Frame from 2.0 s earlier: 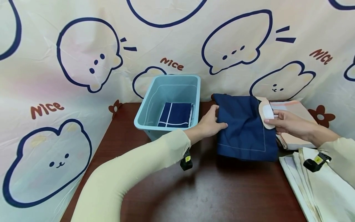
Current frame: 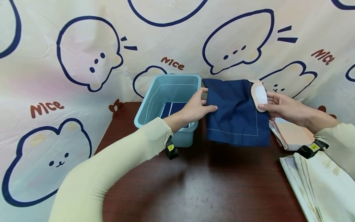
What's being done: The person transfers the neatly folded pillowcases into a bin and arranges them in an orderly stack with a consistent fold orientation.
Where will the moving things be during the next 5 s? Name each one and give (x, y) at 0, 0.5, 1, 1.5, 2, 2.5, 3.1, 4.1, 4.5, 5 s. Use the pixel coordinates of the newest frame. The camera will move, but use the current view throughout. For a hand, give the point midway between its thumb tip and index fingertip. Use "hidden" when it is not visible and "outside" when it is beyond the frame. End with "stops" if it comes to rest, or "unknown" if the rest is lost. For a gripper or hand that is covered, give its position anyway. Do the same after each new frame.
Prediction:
navy blue folded pillowcase with a cream patch: (237, 112) (231, 110) (226, 108) (221, 107) (216, 107) (209, 106) (202, 105) (186, 102) (178, 99) (170, 93)
left hand: (211, 98) (205, 96) (200, 93) (194, 93) (189, 93) (183, 92) (176, 92) (160, 86) (154, 82) (147, 76)
right hand: (254, 99) (247, 98) (242, 96) (236, 95) (231, 93) (225, 93) (218, 92) (201, 91) (195, 89) (186, 85)

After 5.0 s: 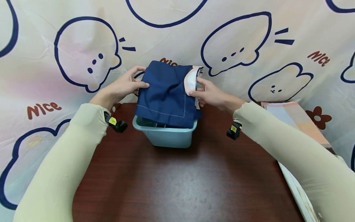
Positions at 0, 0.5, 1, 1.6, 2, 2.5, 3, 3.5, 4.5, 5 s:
navy blue folded pillowcase with a cream patch: (169, 94) (160, 95) (159, 96) (165, 100) (168, 103) (169, 105) (169, 106) (170, 107) (175, 113) (175, 113)
left hand: (145, 77) (140, 75) (139, 77) (142, 86) (146, 90) (147, 95) (147, 97) (148, 97) (150, 97) (153, 95)
right hand: (185, 86) (178, 87) (176, 90) (180, 96) stops

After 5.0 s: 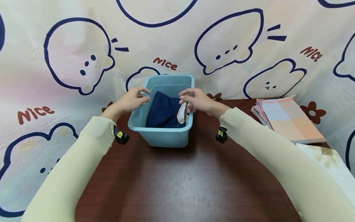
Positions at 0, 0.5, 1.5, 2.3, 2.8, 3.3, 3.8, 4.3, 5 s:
left hand: (147, 95) (156, 98) (177, 105) (192, 111) (200, 113) (212, 114) (221, 121) (225, 132) (222, 145)
right hand: (177, 96) (182, 98) (196, 110) (213, 115) (223, 119) (232, 122) (241, 125) (252, 137) (274, 153)

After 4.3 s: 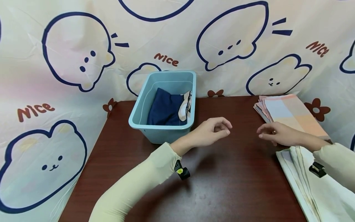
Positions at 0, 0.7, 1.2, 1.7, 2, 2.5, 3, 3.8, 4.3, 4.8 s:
white floral folded pillowcase: (322, 191) (322, 191) (322, 191) (327, 192) (324, 191) (314, 189) (301, 185) (280, 181) (264, 175) (257, 173)
left hand: (227, 131) (223, 143) (224, 149) (222, 150) (222, 150) (223, 151) (222, 152) (224, 154) (221, 153) (219, 154)
right hand: (254, 135) (277, 151) (286, 159) (287, 160) (286, 160) (277, 158) (267, 154) (250, 146) (237, 142) (229, 141)

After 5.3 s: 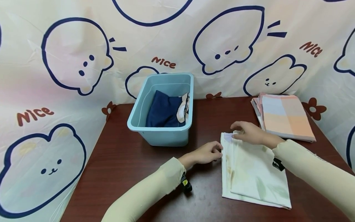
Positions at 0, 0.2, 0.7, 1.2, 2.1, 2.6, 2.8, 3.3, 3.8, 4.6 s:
left hand: (219, 152) (219, 152) (219, 151) (218, 148) (224, 154) stops
right hand: (227, 133) (231, 133) (245, 131) (269, 141) (273, 155) (271, 153) (272, 157) (269, 157) (264, 157) (266, 157)

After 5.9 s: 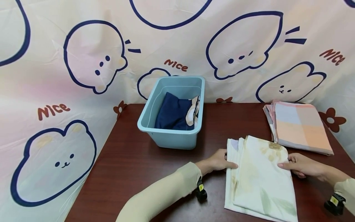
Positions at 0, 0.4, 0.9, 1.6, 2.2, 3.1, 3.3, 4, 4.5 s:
white floral folded pillowcase: (260, 178) (260, 178) (260, 176) (259, 167) (257, 162) (255, 151) (254, 149) (251, 141) (247, 135)
left hand: (234, 163) (234, 164) (234, 162) (233, 154) (232, 150) (228, 139) (228, 136) (227, 129) (222, 121)
right hand: (282, 166) (278, 165) (281, 161) (279, 154) (270, 148) (268, 134) (267, 132) (272, 128) (267, 123)

